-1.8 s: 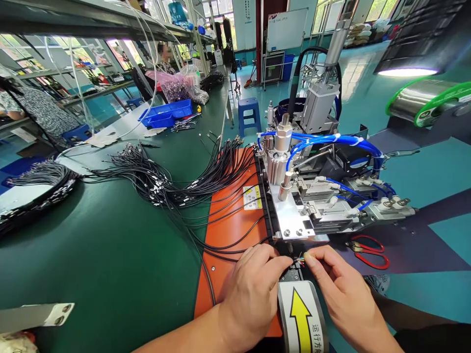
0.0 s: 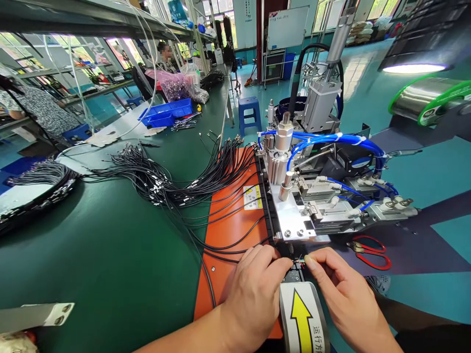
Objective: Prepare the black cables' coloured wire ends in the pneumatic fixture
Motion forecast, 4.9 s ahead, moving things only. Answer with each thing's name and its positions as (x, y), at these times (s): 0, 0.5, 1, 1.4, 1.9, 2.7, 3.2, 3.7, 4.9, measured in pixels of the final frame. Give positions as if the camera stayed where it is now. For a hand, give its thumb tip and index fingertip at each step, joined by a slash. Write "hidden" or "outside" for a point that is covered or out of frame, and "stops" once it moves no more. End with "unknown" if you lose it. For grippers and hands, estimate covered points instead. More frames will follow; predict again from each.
black cable with coloured wire ends: (230, 260) (230, 260) (229, 260) (229, 260) (229, 260) (228, 260) (227, 261) (228, 261) (221, 264)
left hand: (284, 271)/(294, 267) (282, 271)/(292, 269) (281, 273)/(289, 274) (281, 273)/(290, 271) (280, 271)/(289, 273) (282, 272)/(288, 275) (284, 273)/(289, 276) (284, 273)/(288, 276) (274, 270)/(274, 279)
right hand: (308, 260)/(305, 268) (307, 258)/(305, 266) (308, 261)/(302, 262) (307, 270)/(302, 271) (308, 266)/(308, 272) (310, 263)/(302, 255) (309, 260)/(308, 263) (307, 254)/(304, 259) (300, 254)/(300, 271)

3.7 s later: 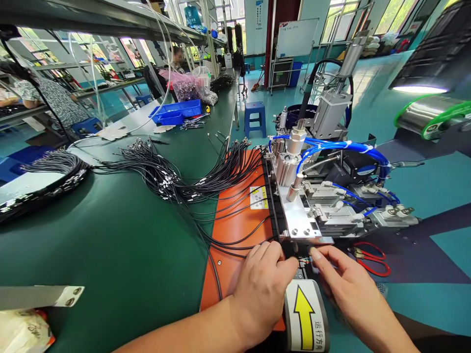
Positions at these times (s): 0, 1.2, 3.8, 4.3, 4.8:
black cable with coloured wire ends: (234, 255) (228, 257) (235, 241) stops
black cable with coloured wire ends: (216, 275) (216, 275) (237, 259) stops
left hand: (287, 270)/(291, 273) (277, 267)/(277, 276) (299, 275)/(297, 282) (297, 272)/(296, 282) (295, 274)/(296, 282)
right hand: (309, 253)/(306, 259) (303, 253)/(302, 270) unknown

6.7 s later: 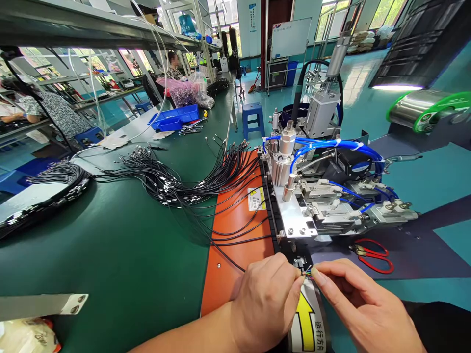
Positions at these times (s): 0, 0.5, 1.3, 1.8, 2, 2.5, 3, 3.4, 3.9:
left hand: (300, 282)/(299, 287) (301, 279)/(300, 283) (287, 271)/(299, 263) (288, 272)/(298, 265) (287, 272)/(298, 265) (288, 271)/(298, 265) (284, 271)/(295, 265) stops
right hand: (313, 280)/(313, 277) (314, 272)/(310, 275) (309, 258)/(301, 257) stops

